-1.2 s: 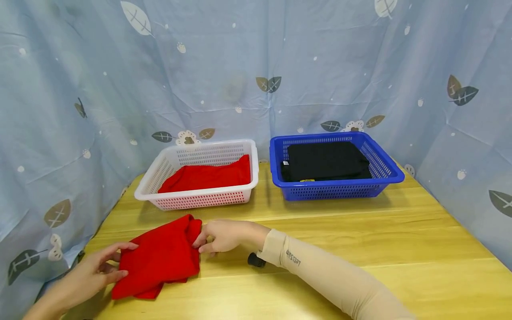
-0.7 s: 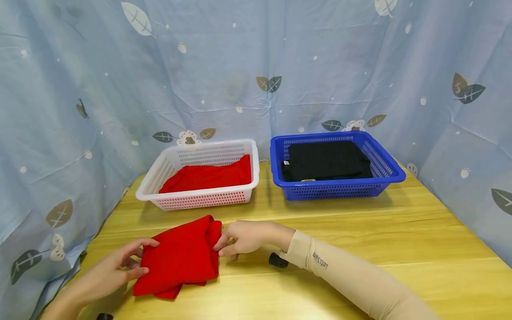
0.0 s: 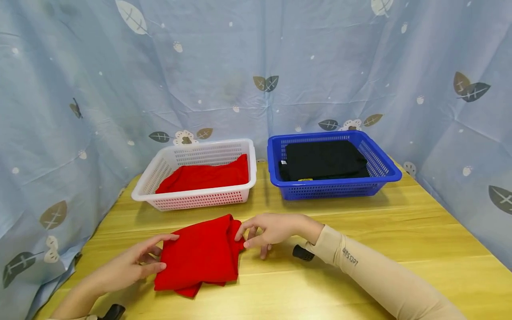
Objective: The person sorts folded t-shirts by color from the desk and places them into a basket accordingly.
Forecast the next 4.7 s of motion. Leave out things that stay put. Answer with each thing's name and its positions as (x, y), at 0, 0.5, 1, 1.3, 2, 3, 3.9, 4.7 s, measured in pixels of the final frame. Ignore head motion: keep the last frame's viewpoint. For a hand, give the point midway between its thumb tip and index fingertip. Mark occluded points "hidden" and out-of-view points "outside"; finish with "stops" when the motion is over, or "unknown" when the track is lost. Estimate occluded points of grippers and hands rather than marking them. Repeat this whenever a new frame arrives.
folded red t-shirt: (198, 254) (198, 255) (199, 259) (199, 259) (200, 259) (201, 253) (195, 224) (195, 176)
left hand: (170, 251) (171, 247) (180, 251) (182, 250) (187, 251) (187, 245) (176, 220) (174, 171)
right hand: (238, 245) (221, 231) (217, 249) (218, 250) (218, 251) (220, 246) (217, 216) (214, 168)

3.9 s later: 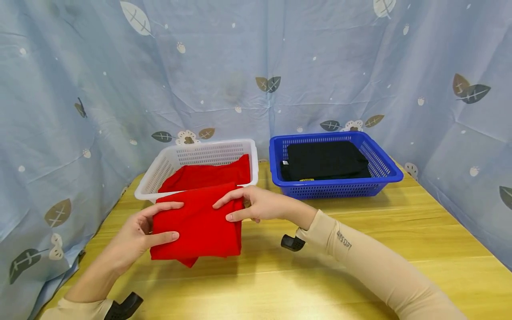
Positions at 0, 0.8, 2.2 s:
folded red t-shirt: (198, 223) (198, 176) (205, 174)
left hand: (179, 219) (177, 171) (194, 172)
right hand: (219, 215) (217, 168) (219, 175)

